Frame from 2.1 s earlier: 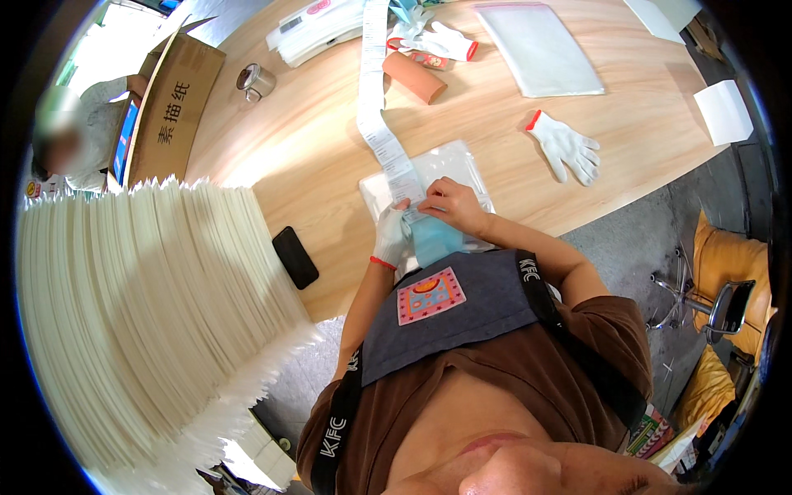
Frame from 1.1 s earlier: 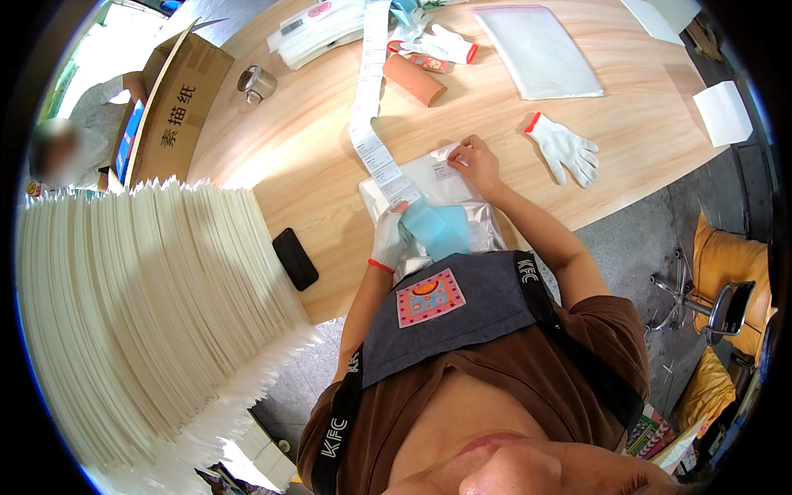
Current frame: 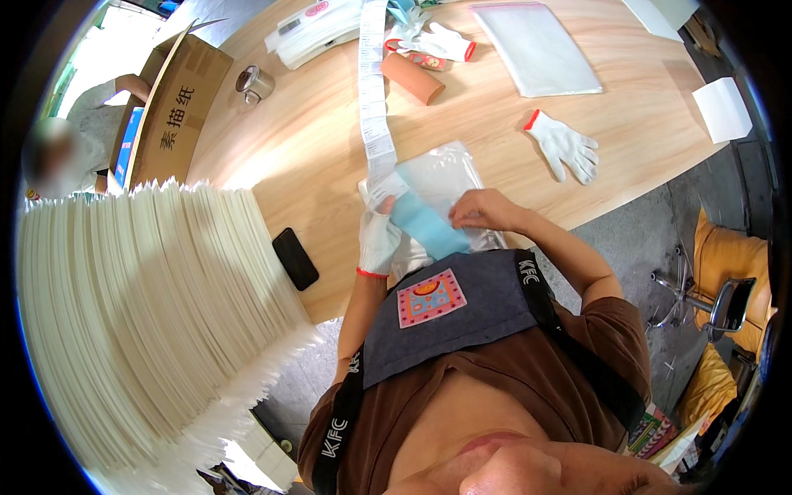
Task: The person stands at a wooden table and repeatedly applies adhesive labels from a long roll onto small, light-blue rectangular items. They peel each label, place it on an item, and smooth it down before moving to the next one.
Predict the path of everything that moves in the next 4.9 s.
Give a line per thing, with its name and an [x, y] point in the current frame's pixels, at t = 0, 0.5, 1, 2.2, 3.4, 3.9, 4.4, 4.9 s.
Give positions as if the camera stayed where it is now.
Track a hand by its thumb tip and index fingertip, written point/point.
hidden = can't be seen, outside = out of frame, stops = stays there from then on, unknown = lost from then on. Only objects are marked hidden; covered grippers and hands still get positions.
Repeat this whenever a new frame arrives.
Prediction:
white printed label: hidden [413, 198] [417, 209] [444, 166] hidden hidden hidden hidden
white printed label: hidden hidden hidden hidden [410, 198] [416, 212] [415, 213] [437, 181]
left hand: [390, 198]/[392, 186] [415, 207]/[417, 196] [406, 202]/[413, 197] [407, 200]/[413, 196] [415, 206]/[415, 194] [406, 201]/[412, 196] stops
right hand: [458, 222]/[461, 220] [427, 197]/[423, 186] [431, 219]/[429, 213] [452, 163]/[453, 146] [424, 194]/[422, 183] [429, 206]/[430, 204] [425, 208]/[429, 204] [449, 171]/[451, 172]

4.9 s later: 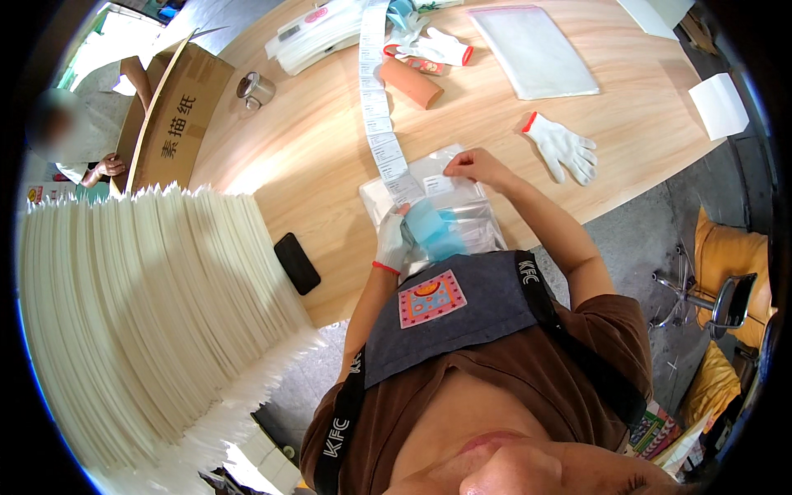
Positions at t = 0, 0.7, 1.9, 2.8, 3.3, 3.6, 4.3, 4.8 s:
white printed label: hidden hidden [414, 197] [431, 180] [442, 171] stops
right hand: [449, 174]/[451, 176] [450, 161]/[455, 154] [442, 202]/[438, 194] [446, 174]/[445, 175] [450, 162]/[453, 159] [452, 161]/[452, 151] [455, 152]/[461, 150] [455, 167]/[456, 167]

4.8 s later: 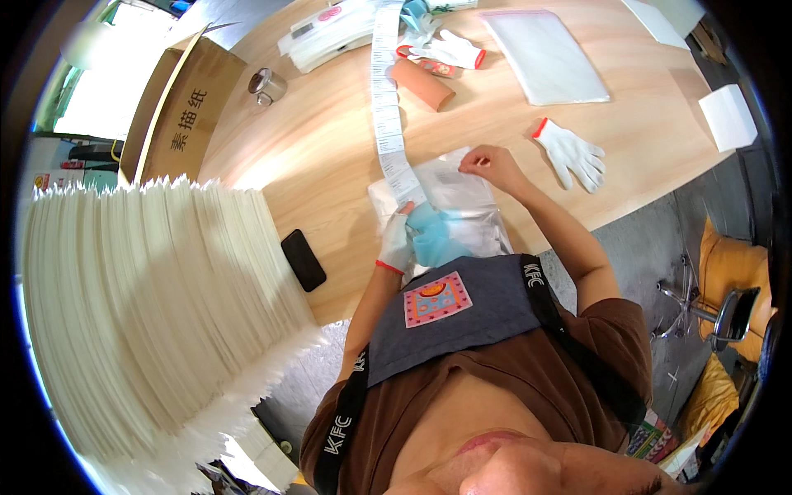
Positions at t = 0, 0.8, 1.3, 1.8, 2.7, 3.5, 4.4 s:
long label strip with blue backing: [389, 139] [394, 146] [399, 125] [394, 120] [402, 140] [406, 143] [394, 143]
steel mug with lid: [267, 84] [267, 84] [267, 84] [269, 86] [311, 83] stops
white printed label: hidden [419, 198] [432, 215] [425, 220] [432, 212] [432, 215] [452, 171]
clear plastic bag: [442, 199] [466, 236] hidden hidden hidden hidden hidden
left hand: [411, 205]/[419, 198] [423, 205]/[425, 196] [288, 124]/[285, 119] [269, 102]/[270, 102] [353, 161]/[367, 165] [422, 199]/[428, 192] [415, 201]/[420, 193]
right hand: [464, 170]/[465, 170] [438, 193]/[439, 189] [439, 214]/[443, 212] [437, 226]/[442, 222] [440, 206]/[442, 208] [445, 206]/[442, 201] [459, 161]/[463, 160]

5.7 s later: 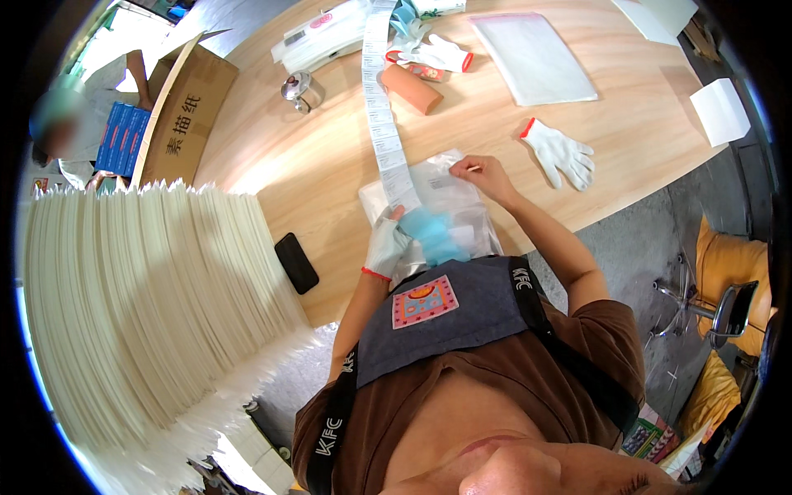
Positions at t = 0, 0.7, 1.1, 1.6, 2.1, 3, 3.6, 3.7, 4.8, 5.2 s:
white printed label: hidden [416, 199] [420, 218] [441, 174] [441, 174] [441, 173] [442, 179] hidden hidden hidden
white printed label: hidden hidden hidden hidden hidden hidden hidden hidden [419, 208] [440, 177]
clear plastic bag: hidden [429, 199] [429, 199] [429, 199] [429, 199] [431, 198] [430, 201] [438, 227] hidden hidden
right hand: [455, 174]/[456, 174] [430, 204]/[425, 191] [432, 214]/[433, 209] [448, 164]/[451, 164] [450, 167]/[451, 155] [452, 159]/[455, 156] [452, 177]/[455, 172] [456, 209]/[457, 206] [430, 212]/[431, 206] [447, 168]/[452, 167]

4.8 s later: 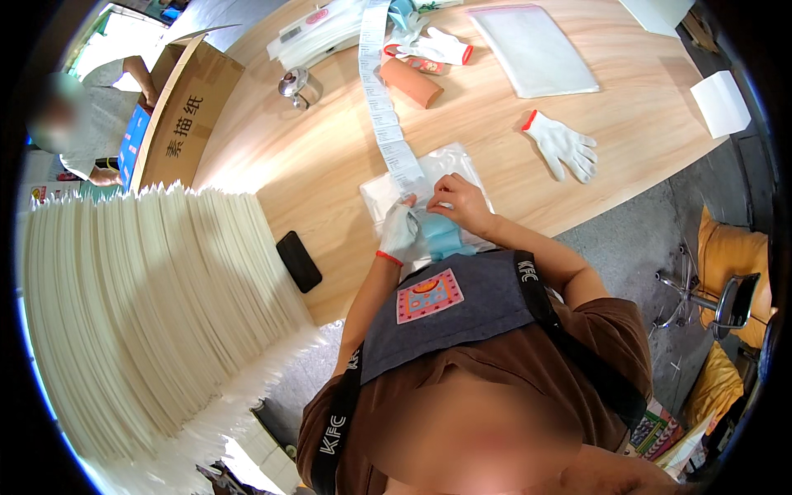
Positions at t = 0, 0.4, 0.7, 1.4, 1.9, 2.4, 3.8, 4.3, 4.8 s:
white printed label: [422, 203] [442, 171] [441, 169] [441, 168] hidden hidden hidden hidden hidden
white printed label: hidden hidden hidden hidden hidden [415, 194] [442, 168] [443, 166] hidden
clear plastic bag: [429, 193] [429, 193] [429, 193] [432, 193] [447, 235] hidden hidden hidden hidden
clear plastic bag: hidden hidden hidden hidden [432, 191] [432, 191] [432, 191] [434, 191] [446, 234]
right hand: [433, 207]/[434, 201] [448, 162]/[453, 161] [449, 160]/[453, 157] [451, 154]/[453, 151] [463, 231]/[464, 226] [429, 197]/[428, 187] [450, 163]/[450, 151] [454, 155]/[456, 155] [463, 228]/[464, 226]

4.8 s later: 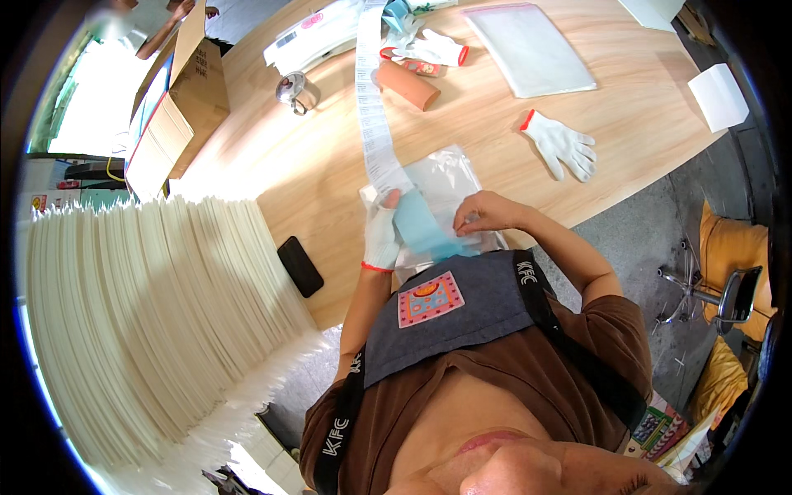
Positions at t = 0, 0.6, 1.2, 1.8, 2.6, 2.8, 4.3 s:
long label strip with blue backing: [376, 139] [391, 141] [379, 139] [380, 139] [380, 139] [379, 139] [350, 134]
white printed label: hidden [415, 206] [443, 173] [441, 171] [440, 171] [440, 171] hidden
clear plastic bag: [431, 189] [431, 189] [431, 189] [431, 189] [433, 195] [433, 195] [463, 231]
left hand: [398, 194]/[403, 187] [406, 197]/[414, 191] [408, 195]/[415, 191] [410, 198]/[416, 192] [410, 198]/[416, 191] [409, 198]/[416, 191] [421, 212]/[425, 205]
right hand: [462, 230]/[464, 228] [429, 205]/[427, 198] [450, 162]/[451, 161] [449, 162]/[449, 150] [452, 153]/[456, 146] [455, 150]/[458, 145] [344, 142]/[333, 113]

